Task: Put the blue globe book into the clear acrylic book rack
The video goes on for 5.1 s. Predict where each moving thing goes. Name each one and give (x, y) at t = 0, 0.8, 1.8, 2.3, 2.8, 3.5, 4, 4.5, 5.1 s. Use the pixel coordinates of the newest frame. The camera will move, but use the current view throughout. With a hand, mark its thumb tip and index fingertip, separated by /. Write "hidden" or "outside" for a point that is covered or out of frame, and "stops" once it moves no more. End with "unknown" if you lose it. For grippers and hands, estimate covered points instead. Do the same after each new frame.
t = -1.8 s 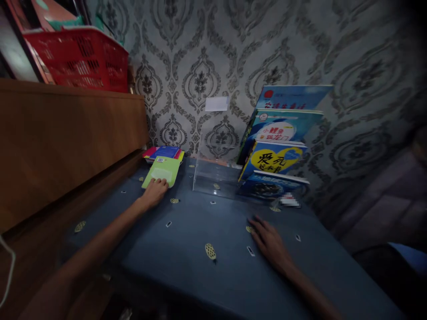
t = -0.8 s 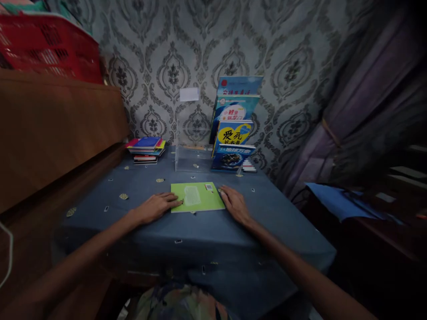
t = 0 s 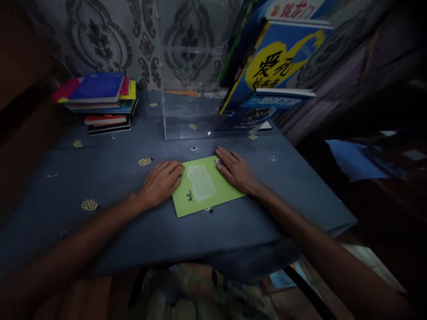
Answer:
light green paperback book: (205, 185) (202, 188) (209, 179) (193, 179) (200, 175) (197, 175) (197, 178) (196, 169) (191, 167)
left hand: (182, 174)/(184, 170) (183, 187)/(180, 184) (201, 161)/(207, 153) (227, 171)/(210, 162) (216, 168)/(213, 169) (218, 168)/(215, 166) (191, 170)/(189, 160) (184, 162)/(179, 149) (179, 145)/(177, 147)
right hand: (216, 165)/(212, 150) (224, 174)/(214, 163) (232, 215)/(214, 200) (207, 260)/(190, 246) (243, 162)/(232, 170) (239, 158)/(226, 151) (223, 158)/(214, 154) (202, 153)/(194, 145) (201, 147)/(193, 143)

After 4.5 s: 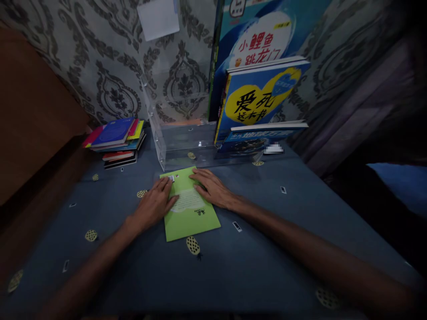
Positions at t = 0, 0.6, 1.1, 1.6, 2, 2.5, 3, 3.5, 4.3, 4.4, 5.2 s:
left hand: (176, 196)/(173, 182) (172, 178)/(172, 179) (202, 236)/(199, 215) (196, 223)/(198, 215) (198, 226)/(199, 218) (200, 231)/(200, 222) (200, 228)/(200, 222) (206, 235)/(206, 223) (196, 177)/(200, 171) (198, 181)/(202, 176) (204, 247)/(217, 232)
right hand: (195, 185)/(188, 177) (194, 180)/(188, 174) (197, 181)/(189, 175) (216, 203)/(201, 199) (215, 206)/(202, 206) (217, 212)/(203, 210) (215, 217)/(206, 218) (222, 236)/(207, 229) (223, 234)/(208, 228) (223, 235)/(209, 229) (225, 233)/(210, 225)

